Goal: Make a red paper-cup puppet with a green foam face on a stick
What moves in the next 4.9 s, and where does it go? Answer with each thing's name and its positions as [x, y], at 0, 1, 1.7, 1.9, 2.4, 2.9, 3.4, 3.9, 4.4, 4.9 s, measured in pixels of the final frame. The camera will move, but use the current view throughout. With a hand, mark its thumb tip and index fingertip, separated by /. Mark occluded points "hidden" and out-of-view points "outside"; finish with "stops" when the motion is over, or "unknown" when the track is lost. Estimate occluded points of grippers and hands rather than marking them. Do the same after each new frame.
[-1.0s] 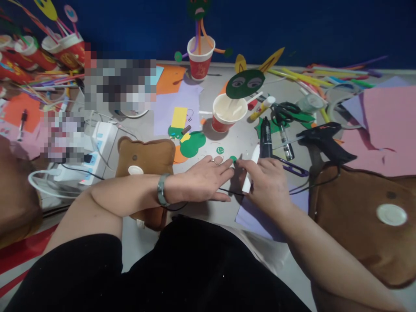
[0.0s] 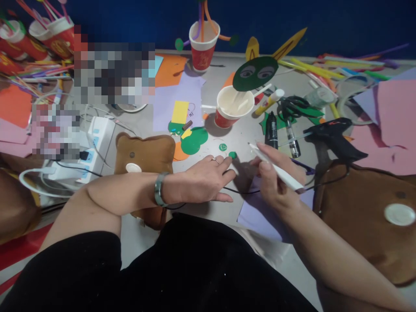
white marker pen: [276, 168] [259, 169] [257, 169] [257, 169] [258, 168] [259, 169] stops
left hand: [230, 198]/[229, 173] [228, 203]/[231, 171] [229, 203]/[232, 171] [230, 206]/[231, 172] [231, 207]/[229, 173] [232, 208]/[228, 174] stops
right hand: [256, 163]/[251, 146] [240, 162]/[241, 161] [240, 161]/[239, 162] [239, 160]/[239, 162] [239, 160]/[241, 162] [240, 161]/[244, 164] stops

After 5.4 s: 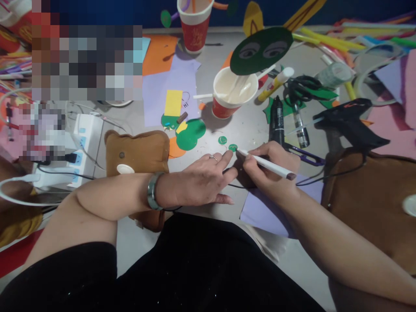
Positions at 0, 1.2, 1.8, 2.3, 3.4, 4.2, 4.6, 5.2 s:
left hand: [235, 207]/[229, 170] [230, 202]/[233, 167] [230, 202]/[232, 167] [229, 199]/[231, 168] [227, 192]/[229, 166] [229, 190]/[230, 166] [230, 191]/[229, 164] [231, 193]/[230, 163]

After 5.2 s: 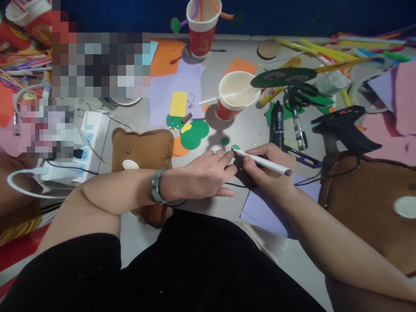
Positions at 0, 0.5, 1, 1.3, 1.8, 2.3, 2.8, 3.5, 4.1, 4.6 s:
white marker pen: [263, 161] [265, 162] [271, 163] [269, 162] [267, 164] [272, 161] [247, 156] [246, 170] stops
green foam face with yellow ears on a stick: [283, 77] [283, 77] [283, 77] [283, 77] [283, 77] [283, 77] [283, 77] [283, 77] [260, 36] [255, 51]
red paper cup with white straw arms: [237, 96] [237, 96] [237, 96] [237, 96] [237, 96] [237, 96] [237, 96] [237, 96] [226, 109] [223, 115]
left hand: [232, 192]/[231, 163] [232, 192]/[233, 164] [233, 195]/[229, 167] [233, 195]/[230, 167] [234, 196]/[232, 166] [233, 194]/[229, 168] [250, 157]/[233, 155] [252, 80]/[239, 86] [247, 89]/[229, 91] [236, 101]/[226, 97]
right hand: [242, 155]/[243, 157] [244, 156]/[245, 159] [248, 154]/[251, 157] [249, 154]/[251, 158] [245, 157]/[247, 159] [249, 153]/[250, 152] [246, 153]/[233, 149] [249, 116]/[246, 99] [234, 109]/[232, 113] [230, 113]/[228, 116]

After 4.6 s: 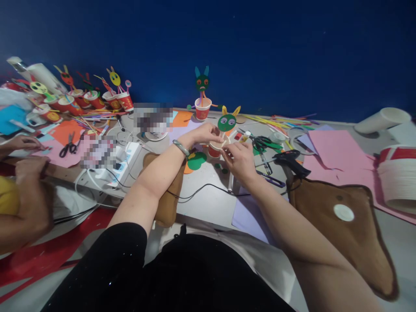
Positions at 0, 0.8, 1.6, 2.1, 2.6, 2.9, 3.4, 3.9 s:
green foam face with yellow ears on a stick: [227, 122] [224, 112] [224, 121] [221, 118] [224, 123] [224, 122] [225, 127] [226, 127]
left hand: [224, 143]/[218, 141] [231, 136]/[217, 135] [227, 137]/[218, 132] [227, 134]/[219, 133] [232, 139]/[222, 140] [232, 140]/[224, 142] stops
right hand: [221, 149]/[220, 151] [221, 149]/[219, 150] [222, 150]/[219, 150] [224, 152]/[229, 152] [224, 156]/[220, 155] [225, 156]/[221, 160] stops

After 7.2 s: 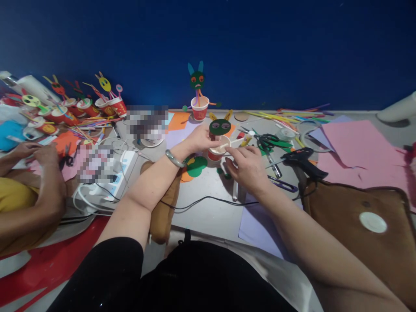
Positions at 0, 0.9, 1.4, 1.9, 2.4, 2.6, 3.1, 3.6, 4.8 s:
green foam face with yellow ears on a stick: [220, 127] [218, 127] [230, 120] [227, 115] [229, 116] [228, 120] [218, 120] [215, 118] [212, 118]
left hand: [221, 143]/[215, 142] [219, 143]/[215, 143] [224, 144]/[219, 144] [229, 140]/[216, 138] [235, 136]/[219, 137] [233, 138]/[219, 139] [225, 138]/[213, 140] [225, 140]/[215, 139] [220, 139]/[215, 139]
right hand: [228, 158]/[221, 149] [240, 150]/[233, 145] [232, 155]/[223, 148] [231, 156]/[222, 148] [230, 156]/[221, 151] [229, 157]/[221, 151] [230, 156]/[222, 150] [229, 157]/[221, 149] [299, 136]/[295, 130]

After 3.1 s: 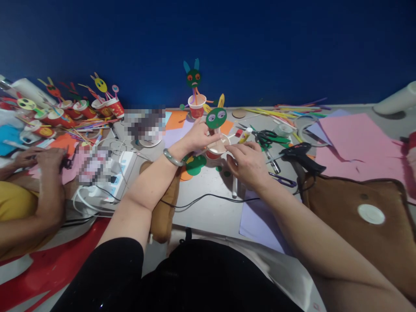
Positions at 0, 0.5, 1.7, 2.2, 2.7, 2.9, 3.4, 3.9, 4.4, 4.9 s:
small clear tape roll: [283, 130] [283, 130] [283, 130] [283, 130] [283, 130] [288, 131] [296, 123] [259, 145] [244, 168] [254, 154]
right hand: [229, 154]/[221, 147] [228, 155]/[219, 146] [297, 131]/[292, 126] [304, 128]/[300, 123] [296, 132]/[290, 130] [289, 134]/[283, 131] [288, 124]/[287, 122] [266, 151]/[271, 150] [239, 148]/[254, 148] [234, 136]/[245, 139]

